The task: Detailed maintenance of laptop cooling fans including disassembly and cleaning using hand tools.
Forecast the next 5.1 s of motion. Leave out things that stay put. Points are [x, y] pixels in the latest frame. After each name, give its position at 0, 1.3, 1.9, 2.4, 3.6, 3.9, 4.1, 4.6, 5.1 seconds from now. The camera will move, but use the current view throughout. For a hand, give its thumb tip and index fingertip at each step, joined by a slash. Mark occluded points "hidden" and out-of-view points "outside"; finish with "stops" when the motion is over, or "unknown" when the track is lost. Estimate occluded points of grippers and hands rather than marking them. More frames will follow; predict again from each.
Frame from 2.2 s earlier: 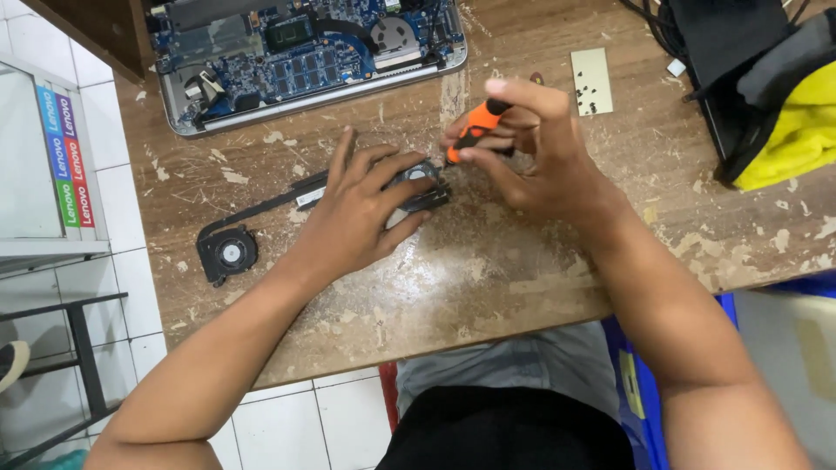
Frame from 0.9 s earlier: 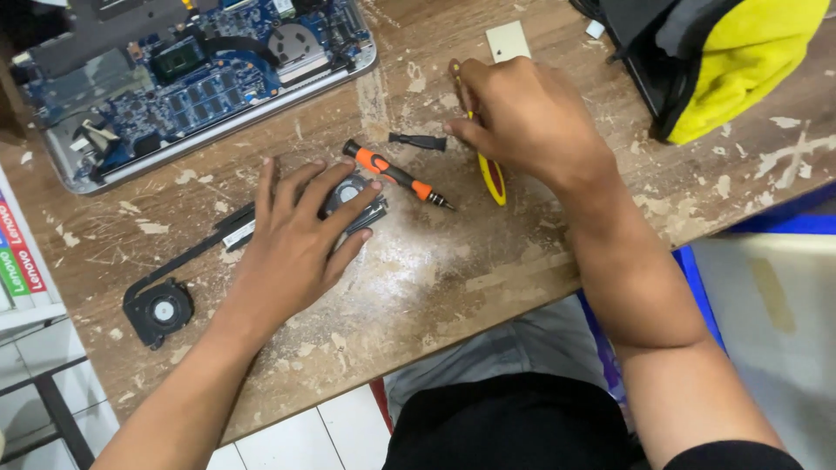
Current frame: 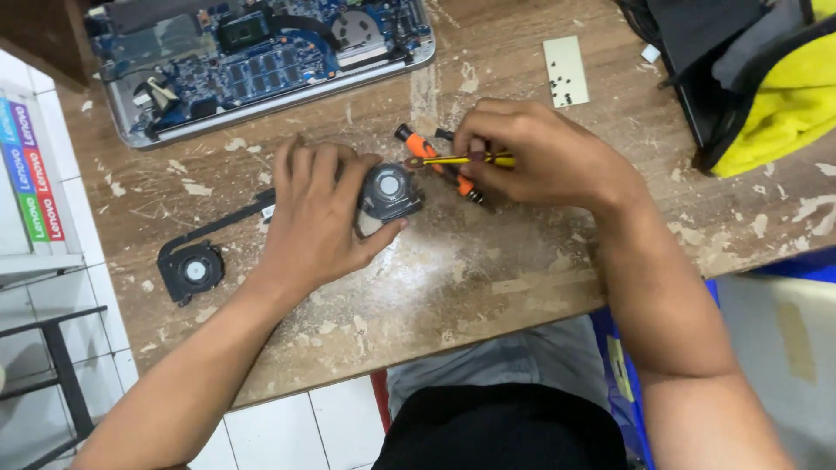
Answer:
black dual-fan heatsink assembly: [268, 205] [264, 209] [266, 208] [262, 210] [253, 212] [252, 212] [253, 212] [261, 207] [264, 207]
yellow toothbrush: [468, 159] [424, 167] [401, 182] [413, 201] [437, 167] [430, 166] [417, 179] [406, 178] [420, 173]
left hand: [407, 227]/[373, 161] [397, 228]/[378, 163] [397, 229]/[379, 164] [396, 227]/[386, 169] [395, 229]/[373, 196] [393, 228]/[377, 193] [396, 230]/[369, 169] [398, 233]/[379, 154] [396, 235]/[386, 159]
right hand: [470, 168]/[464, 160] [429, 175]/[431, 178] [409, 188]/[410, 190] [421, 207]/[418, 209] [443, 175]/[451, 180] [431, 175]/[437, 179] [423, 186]/[423, 192] [411, 181]/[414, 184] [427, 174]/[436, 184]

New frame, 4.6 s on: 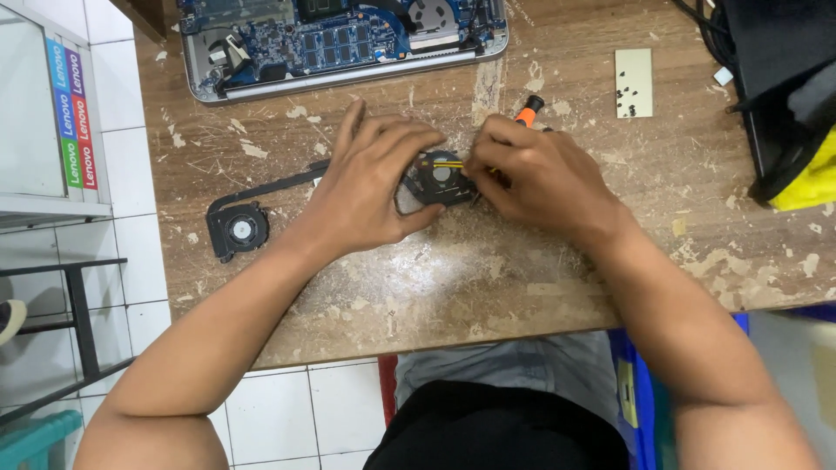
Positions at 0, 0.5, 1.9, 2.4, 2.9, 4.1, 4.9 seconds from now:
yellow toothbrush: [464, 164] [479, 161] [494, 165] [470, 165] [505, 141] [496, 150] [479, 155]
left hand: [447, 219]/[442, 137] [444, 220]/[448, 142] [444, 218]/[449, 147] [446, 221]/[450, 147] [447, 215]/[429, 168] [430, 192]/[422, 175] [438, 226]/[441, 142]
right hand: [468, 168]/[471, 172] [486, 163]/[493, 175] [498, 174]/[503, 178] [474, 172]/[482, 176] [507, 141]/[517, 148] [496, 156]/[504, 156] [483, 162]/[490, 162]

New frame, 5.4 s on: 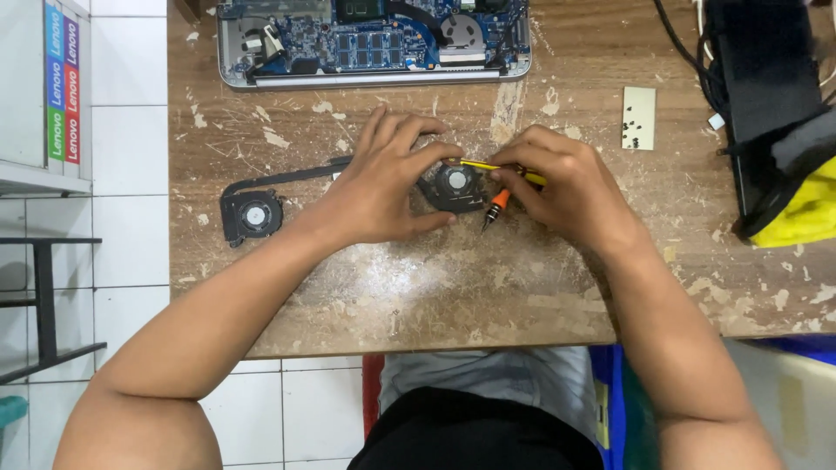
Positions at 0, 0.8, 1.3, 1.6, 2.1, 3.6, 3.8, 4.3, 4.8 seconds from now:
yellow toothbrush: [498, 168] [497, 176] [492, 190] [496, 193] [491, 194] [505, 199] [520, 197] [530, 195] [488, 202]
left hand: [450, 230]/[465, 155] [451, 229]/[462, 162] [451, 228]/[460, 162] [450, 230]/[461, 164] [452, 230]/[460, 163] [441, 224]/[461, 161] [441, 223]/[460, 160] [444, 224]/[460, 160] [430, 227]/[461, 160]
right hand: [497, 177]/[492, 162] [497, 186]/[496, 177] [495, 197]/[496, 196] [503, 209]/[499, 200] [496, 203]/[491, 197] [518, 212]/[514, 206] [538, 207]/[531, 200] [540, 206]/[535, 201] [498, 208]/[497, 212]

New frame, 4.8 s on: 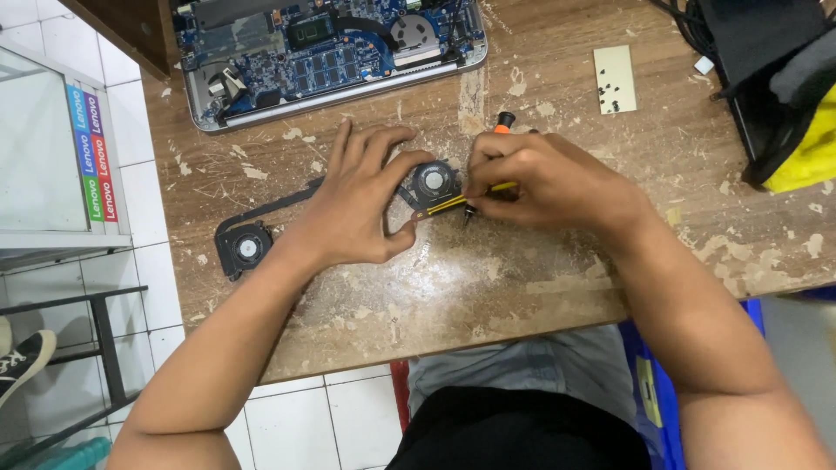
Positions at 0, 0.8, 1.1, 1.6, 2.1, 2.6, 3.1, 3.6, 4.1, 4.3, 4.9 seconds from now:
yellow toothbrush: [466, 197] [513, 175] [510, 174] [510, 179] [513, 178] [515, 177] [507, 165] [478, 160] [470, 195] [469, 193] [494, 172]
left hand: [413, 232]/[432, 161] [431, 222]/[434, 159] [432, 220]/[435, 159] [433, 221]/[442, 164] [432, 221]/[444, 163] [433, 219]/[455, 193] [446, 221]/[453, 180] [446, 228]/[444, 151] stops
right hand: [478, 202]/[478, 206] [529, 185]/[521, 178] [525, 182]/[515, 177] [523, 189]/[514, 185] [531, 185]/[514, 182] [531, 187]/[507, 184] [523, 172]/[514, 167] [484, 169]/[487, 165] [480, 198]/[478, 194] [478, 195]/[478, 193] [501, 178]/[503, 179]

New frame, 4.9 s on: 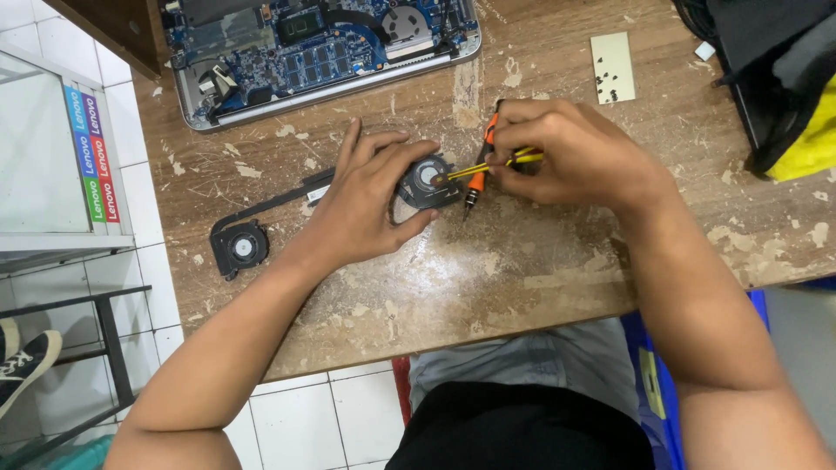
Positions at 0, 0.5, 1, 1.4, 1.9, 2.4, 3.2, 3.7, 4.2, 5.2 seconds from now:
yellow toothbrush: [489, 166] [483, 168] [474, 162] [472, 159] [486, 161] [483, 148] [473, 155] [460, 171] [444, 180] [502, 157]
right hand: [496, 172]/[498, 173] [490, 176]/[492, 177] [480, 169]/[484, 166] [479, 165]/[481, 163] [494, 168]/[492, 166] [492, 157]/[497, 154] [482, 166]/[485, 162] [466, 183]/[468, 183] [457, 188]/[462, 192] [516, 167]/[515, 160]

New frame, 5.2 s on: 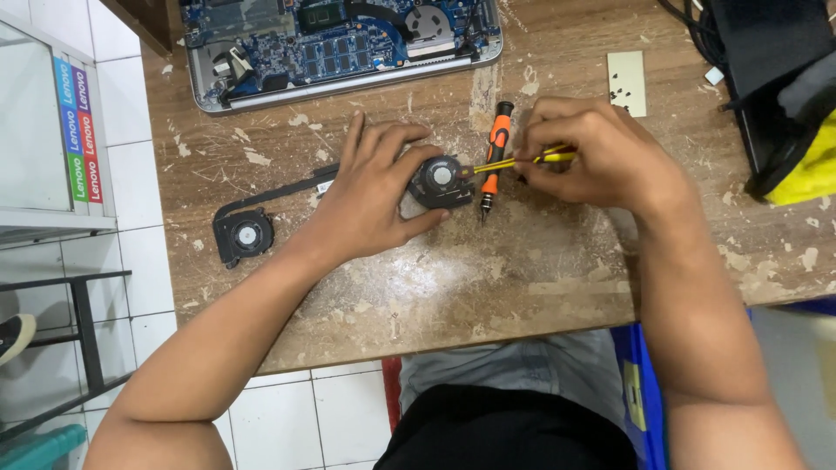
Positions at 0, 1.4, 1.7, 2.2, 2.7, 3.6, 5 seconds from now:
black dual-fan heatsink assembly: [325, 181] [346, 166] [374, 163] [395, 172] [402, 174] [403, 181] [407, 184]
yellow toothbrush: [517, 162] [501, 138] [505, 126] [523, 113] [469, 146] [436, 176] [444, 175]
left hand: [443, 216]/[440, 156] [360, 174]/[361, 170] [369, 151]/[377, 162] [401, 139]/[420, 129] [392, 130]/[422, 136] [348, 104]/[437, 138] [355, 101]/[447, 149]
right hand: [531, 173]/[531, 166] [497, 152]/[512, 141] [498, 141]/[525, 130] [532, 119]/[534, 116] [469, 152]/[472, 152] [436, 186]/[439, 172] [443, 181]/[448, 175]

